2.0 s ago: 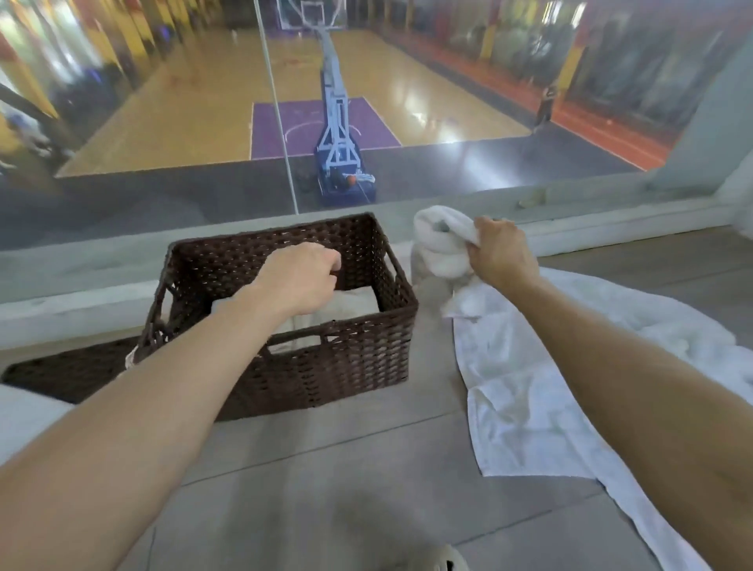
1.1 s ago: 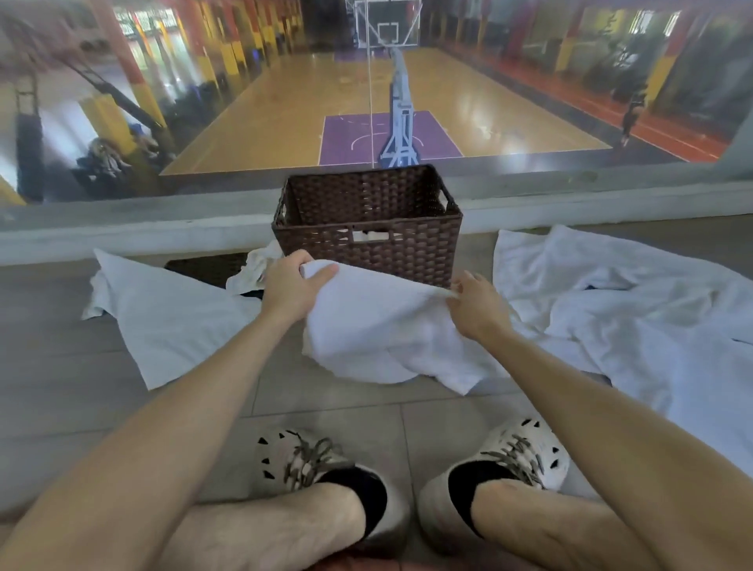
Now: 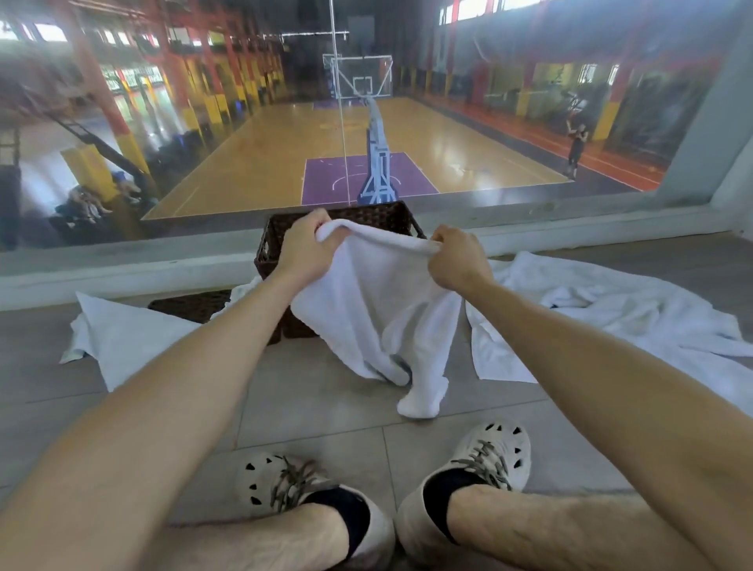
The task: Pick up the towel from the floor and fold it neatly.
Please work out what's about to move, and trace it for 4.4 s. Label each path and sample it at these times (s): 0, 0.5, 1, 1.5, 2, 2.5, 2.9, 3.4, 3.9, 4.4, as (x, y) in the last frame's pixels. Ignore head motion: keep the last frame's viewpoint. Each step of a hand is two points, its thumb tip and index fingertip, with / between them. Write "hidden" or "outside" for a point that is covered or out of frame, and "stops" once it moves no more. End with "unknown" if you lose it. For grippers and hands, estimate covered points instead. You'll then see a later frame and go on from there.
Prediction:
white towel: (382, 306) (352, 308) (357, 317) (376, 305) (376, 276) (374, 258) (353, 297) (334, 305) (299, 229) (299, 229)
left hand: (342, 228)/(325, 240) (325, 234)/(306, 220) (365, 230)/(346, 220) (298, 250)/(292, 258) (281, 246)/(275, 252) (290, 164)/(249, 188) (351, 164)/(317, 180) (305, 237)/(315, 232) (268, 104)/(255, 72) (253, 125)/(257, 104)
right hand: (448, 262)/(433, 251) (443, 244)/(435, 248) (356, 246)/(363, 248) (409, 212)/(418, 217) (411, 146)/(424, 162) (454, 128)/(474, 131) (366, 203)/(385, 221) (365, 233)/(371, 203) (362, 151)/(353, 134) (363, 127)/(386, 136)

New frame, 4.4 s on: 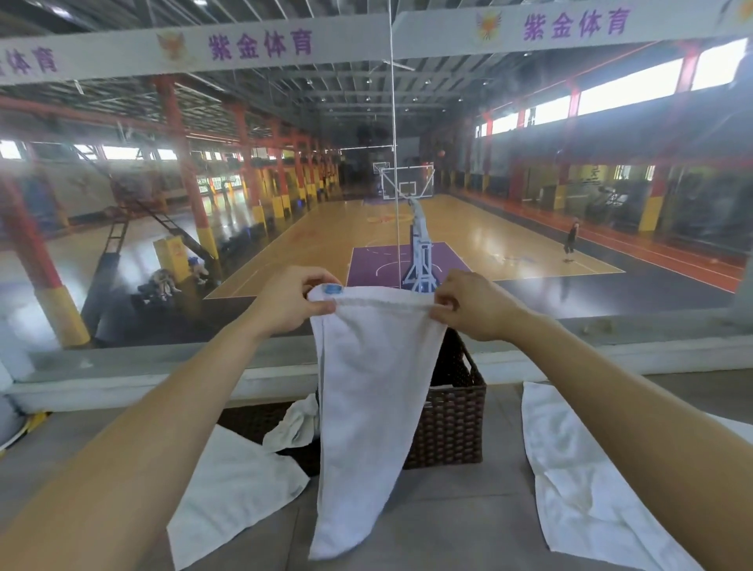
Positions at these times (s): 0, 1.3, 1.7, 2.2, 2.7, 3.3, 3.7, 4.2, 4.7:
white towel: (371, 400) (435, 416) (400, 406) (422, 405) (437, 413) (436, 548) (423, 546) outside outside
left hand: (338, 308)/(343, 292) (400, 302)/(403, 296) (392, 368)/(366, 337) (392, 409)/(390, 397) (354, 440)/(348, 426) (308, 519)/(276, 541) (296, 540)/(288, 544) (291, 545)/outside (298, 540)/(272, 551)
right hand: (430, 308)/(451, 317) (451, 335)/(471, 282) (390, 304)/(417, 311) (380, 312)/(398, 306) (488, 302)/(511, 308) (544, 527)/(588, 544) (558, 554)/(571, 570) (474, 545)/(487, 516) (412, 569)/(425, 527)

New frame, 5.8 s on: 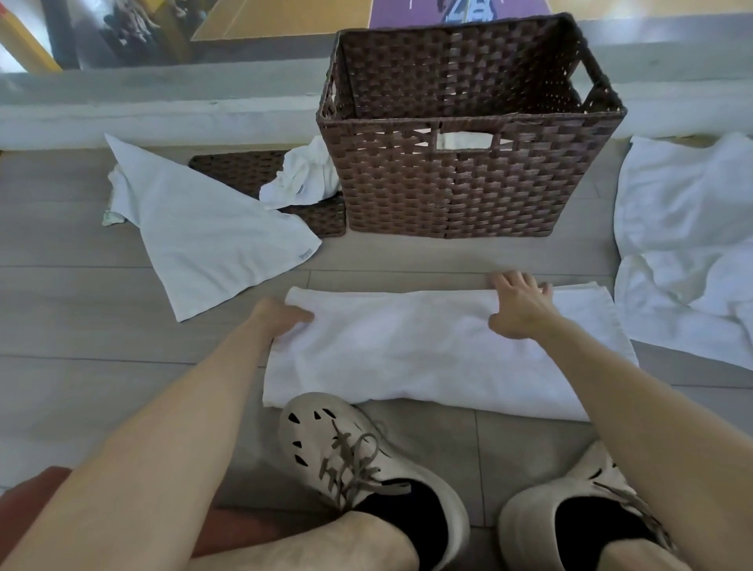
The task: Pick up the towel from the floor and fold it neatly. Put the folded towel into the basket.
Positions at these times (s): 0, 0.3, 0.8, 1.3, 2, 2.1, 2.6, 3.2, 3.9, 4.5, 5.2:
white towel: (441, 347) (436, 305) (449, 316) (431, 315) (440, 338) (423, 314) (393, 318) (385, 321) (348, 316) (351, 315) (409, 148)
left hand: (316, 318)/(299, 321) (320, 278)/(295, 279) (339, 323)/(335, 272) (486, 333)/(481, 290) (397, 235)/(437, 276) (367, 230)/(403, 273) (362, 299)/(346, 291) (324, 313)/(321, 311) (303, 264)/(330, 304) (331, 323)/(319, 319) outside/(340, 52)
right hand: (496, 321)/(495, 285) (498, 294)/(520, 254) (493, 346)/(517, 307) (581, 344)/(616, 369) (465, 277)/(474, 263) (370, 311)/(381, 294) (440, 329)/(480, 334) (443, 348)/(457, 354) (347, 293)/(362, 322) (346, 332)/(372, 328) (420, 265)/(427, 217)

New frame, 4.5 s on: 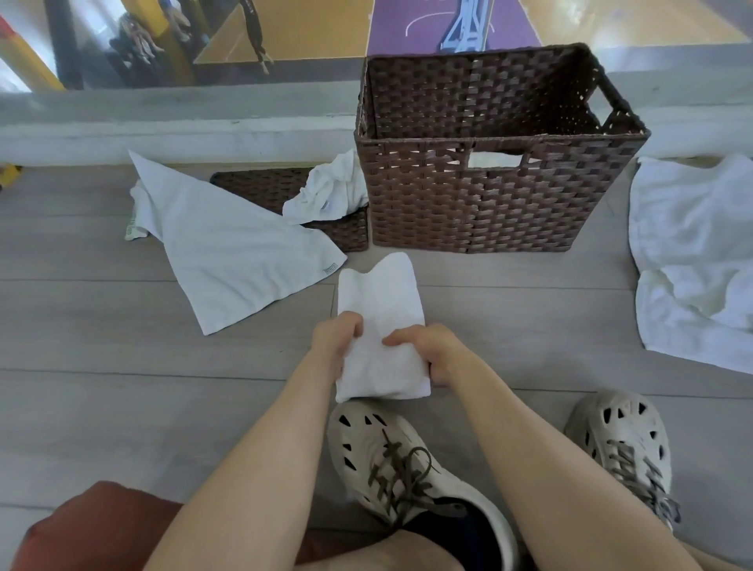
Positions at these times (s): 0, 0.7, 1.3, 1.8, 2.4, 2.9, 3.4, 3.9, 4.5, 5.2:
white towel: (381, 327) (488, 164) outside (494, 112) (505, 172) (498, 181) (535, 138) (535, 138) hidden hidden
white towel: (706, 300) (706, 300) (706, 300) (706, 300) (706, 300) (706, 300) (706, 300) (706, 300) outside (623, 182)
left hand: (361, 335)/(349, 332) outside/(408, 77) outside (478, 139)/(458, 108) (487, 194)/(475, 148) (472, 215)/(477, 158) (537, 118)/(524, 110) (645, 219)/(642, 191) (662, 175)/(633, 135) outside
right hand: (377, 345)/(398, 340) (489, 275)/(481, 230) outside (510, 66)/(507, 81) (524, 142)/(522, 147) (517, 212)/(492, 156) (587, 92)/(573, 101) (627, 348)/(671, 338) outside unknown

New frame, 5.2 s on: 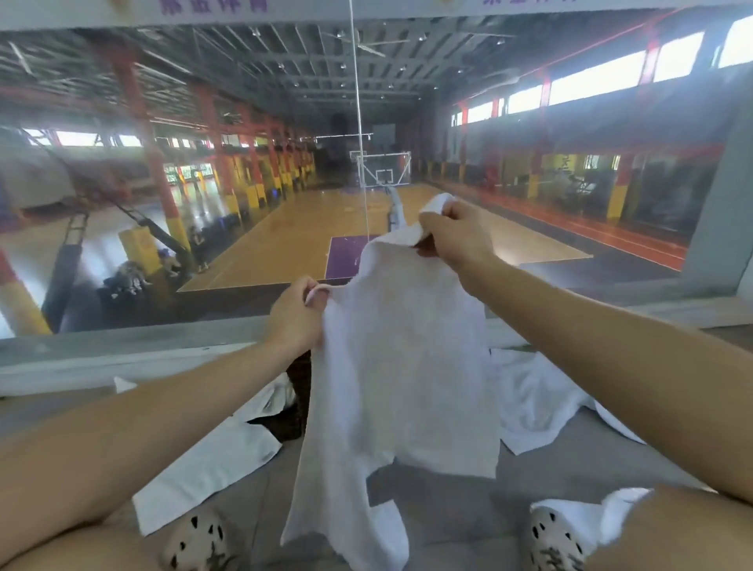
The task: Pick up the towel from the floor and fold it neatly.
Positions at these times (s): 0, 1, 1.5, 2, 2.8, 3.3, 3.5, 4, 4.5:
white towel: (400, 377) (348, 469) (364, 438) (391, 429) (361, 479) (405, 472) (412, 439) (404, 434) (396, 452)
left hand: (320, 289)/(321, 301) (349, 366)/(312, 379) (326, 377)/(305, 369) (385, 409)/(378, 384) (364, 387)/(361, 387) (362, 387)/(358, 383) (352, 415)/(331, 412) (338, 383)/(324, 386) (334, 411)/(307, 392)
right hand: (428, 225)/(428, 229) (372, 397)/(399, 377) (423, 331)/(412, 333) (398, 324)/(386, 331) (368, 417)/(390, 354) (391, 366)/(407, 375) (396, 339)/(407, 352) (436, 335)/(429, 331) (451, 344)/(430, 344)

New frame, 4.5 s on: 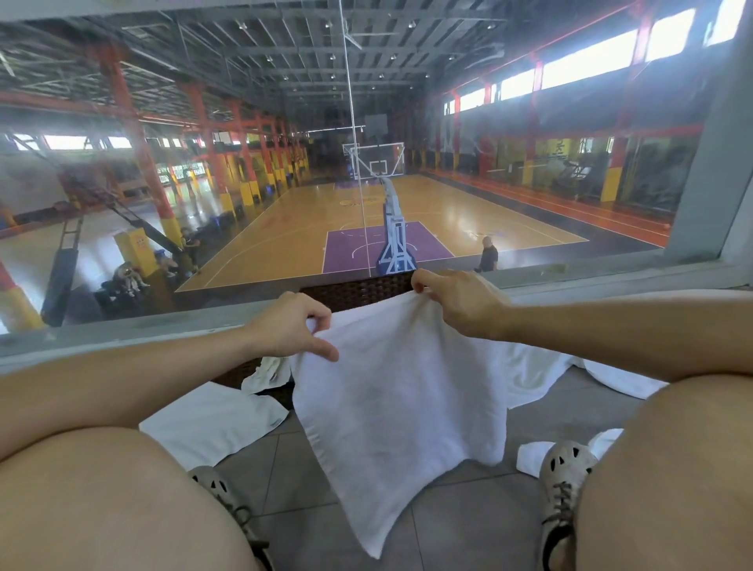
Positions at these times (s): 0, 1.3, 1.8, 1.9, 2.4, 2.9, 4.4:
white towel: (398, 394) (357, 387) (364, 392) (356, 392) (378, 404) (405, 375) (383, 363)
left hand: (340, 356)/(314, 339) (333, 295)/(302, 294) (331, 298)/(315, 296) (338, 293)/(321, 292) (350, 293)/(332, 290) (330, 284)/(313, 283) (368, 293)/(359, 297)
right hand: (444, 292)/(424, 293) (459, 317)/(448, 318) (453, 345)/(450, 347) (436, 367)/(440, 362) (374, 363)/(387, 364) (399, 309)/(418, 296) (447, 290)/(440, 305)

